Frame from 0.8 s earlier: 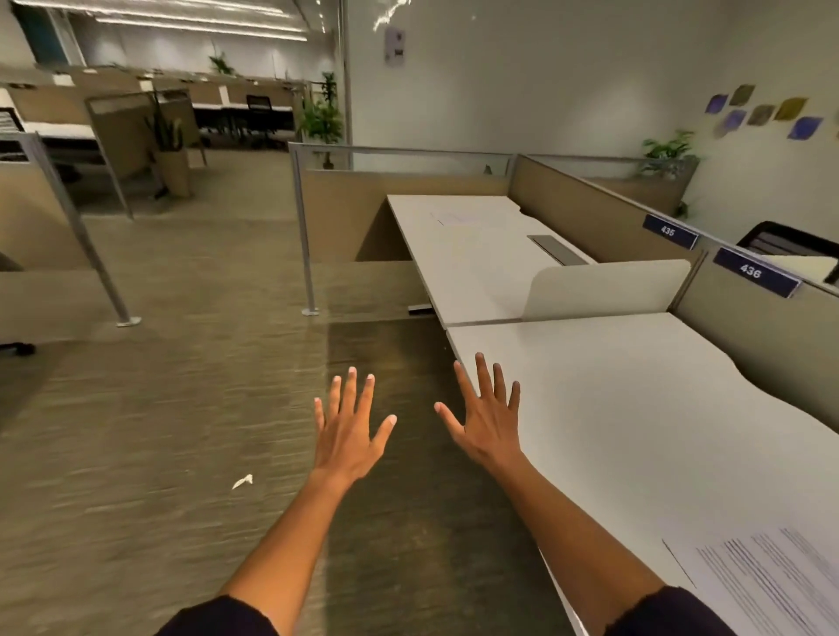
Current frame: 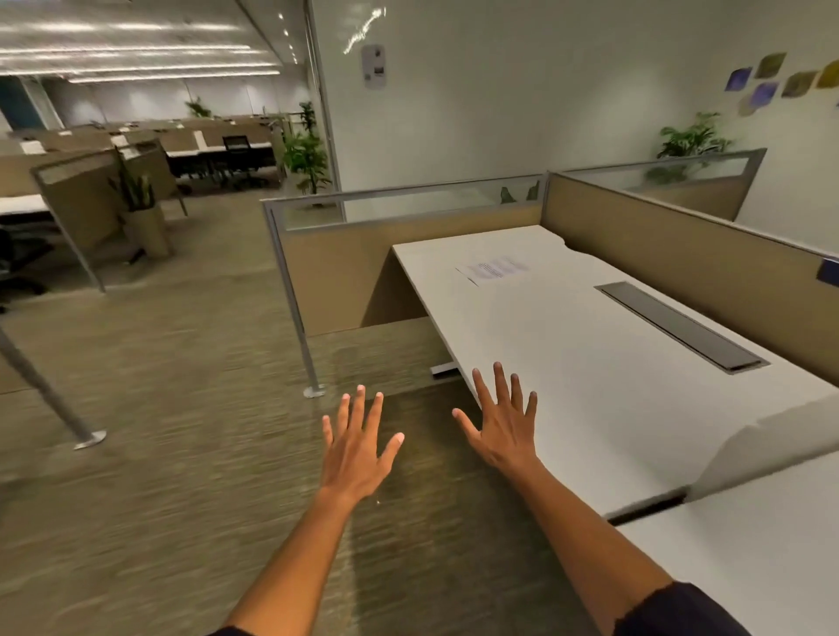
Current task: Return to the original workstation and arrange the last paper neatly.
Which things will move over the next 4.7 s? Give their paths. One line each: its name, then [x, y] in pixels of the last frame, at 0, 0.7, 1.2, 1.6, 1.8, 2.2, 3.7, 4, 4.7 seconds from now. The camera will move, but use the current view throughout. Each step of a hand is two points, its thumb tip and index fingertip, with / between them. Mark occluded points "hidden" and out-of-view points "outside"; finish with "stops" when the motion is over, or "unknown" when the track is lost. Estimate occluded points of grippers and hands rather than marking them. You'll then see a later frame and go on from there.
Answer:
printed white paper sheet: [493, 269] [493, 269] [493, 269] [493, 269] [493, 269] [493, 270] [509, 272] [520, 289] [527, 301]
left hand: [399, 432]/[376, 393] [383, 298]/[375, 282] [406, 266]/[403, 252] [437, 253]/[438, 241] [452, 252]/[454, 241] [468, 259]/[474, 251] [494, 259]/[501, 257] [503, 275]/[512, 271] [503, 288]/[515, 281]
right hand: [457, 408]/[481, 367] [425, 282]/[445, 264] [440, 264]/[459, 253] [466, 256]/[486, 249] [473, 257]/[494, 252] [480, 263]/[508, 261] [509, 260]/[512, 265] [526, 281]/[534, 287] [537, 300]/[554, 303]

